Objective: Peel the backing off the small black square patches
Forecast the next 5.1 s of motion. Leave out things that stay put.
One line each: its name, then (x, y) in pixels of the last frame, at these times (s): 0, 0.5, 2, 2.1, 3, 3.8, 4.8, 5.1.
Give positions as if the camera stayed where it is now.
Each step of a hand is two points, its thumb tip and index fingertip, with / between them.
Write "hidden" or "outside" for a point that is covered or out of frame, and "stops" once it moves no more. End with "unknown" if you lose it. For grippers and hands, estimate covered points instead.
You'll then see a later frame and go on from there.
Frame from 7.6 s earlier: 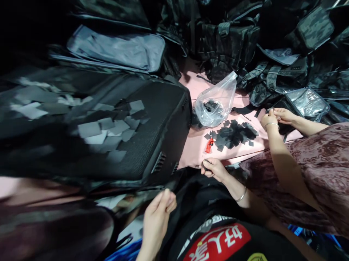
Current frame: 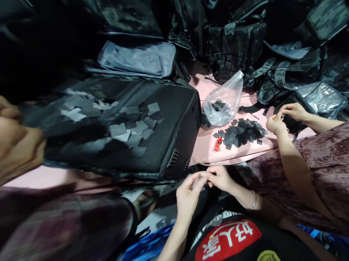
small stack of black square patches: (208, 174) (205, 175) hidden (206, 171) (203, 176) (204, 173) (205, 173) (200, 182)
left hand: (204, 178)/(203, 175) (185, 179)/(183, 187) (175, 185)/(177, 190) (178, 189)/(177, 193) (194, 179)/(196, 184) (193, 178)/(194, 186) (202, 178)/(199, 171) (192, 177)/(195, 181)

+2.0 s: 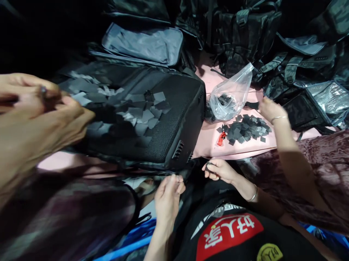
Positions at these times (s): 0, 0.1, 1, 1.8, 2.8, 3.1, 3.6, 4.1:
small stack of black square patches: hidden (210, 164) (206, 169) (208, 166) (208, 166) (203, 175) (216, 153) (228, 143)
left hand: (179, 176)/(180, 181) (181, 180)/(180, 184) (198, 172)/(199, 177) (197, 171)/(197, 179) (205, 171)/(203, 164) (195, 170)/(198, 173) (174, 173)/(178, 176) (190, 175)/(190, 178)

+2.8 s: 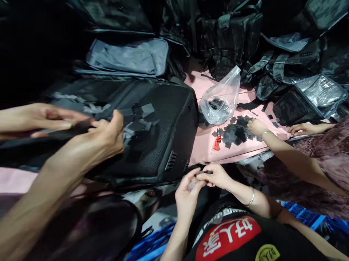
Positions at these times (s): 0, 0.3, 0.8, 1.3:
small stack of black square patches: (204, 173) (199, 183) (212, 158) (222, 147)
left hand: (201, 179)/(199, 172) (191, 179)/(195, 182) (169, 185)/(174, 187) (186, 185)/(187, 187)
right hand: (196, 177)/(201, 179) (196, 180)/(193, 187) (208, 157)/(212, 162) (221, 145)/(218, 148)

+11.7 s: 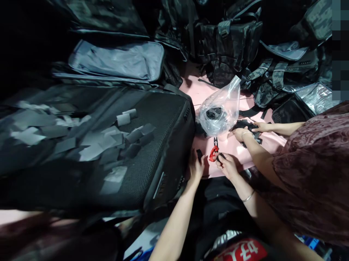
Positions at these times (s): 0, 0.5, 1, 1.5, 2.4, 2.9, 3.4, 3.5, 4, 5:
few black square patches: (220, 157) (228, 183) (233, 205) (231, 200) (240, 193) (237, 177) (240, 189) (242, 189) (226, 187) (224, 205)
left hand: (204, 155)/(198, 148) (209, 186)/(210, 182) (222, 201)/(220, 206) (226, 204)/(226, 214) (220, 190)/(221, 206) (233, 172)/(234, 174) (225, 160)/(224, 158) (230, 156)/(228, 154) (224, 190)/(225, 186) (217, 201)/(217, 202)
right hand: (218, 156)/(217, 156) (222, 182)/(226, 188) (228, 195)/(225, 200) (225, 203)/(225, 200) (236, 182)/(240, 195) (238, 175)/(238, 181) (238, 176)/(236, 185) (240, 176)/(239, 183) (225, 179)/(222, 190) (222, 190)/(219, 207)

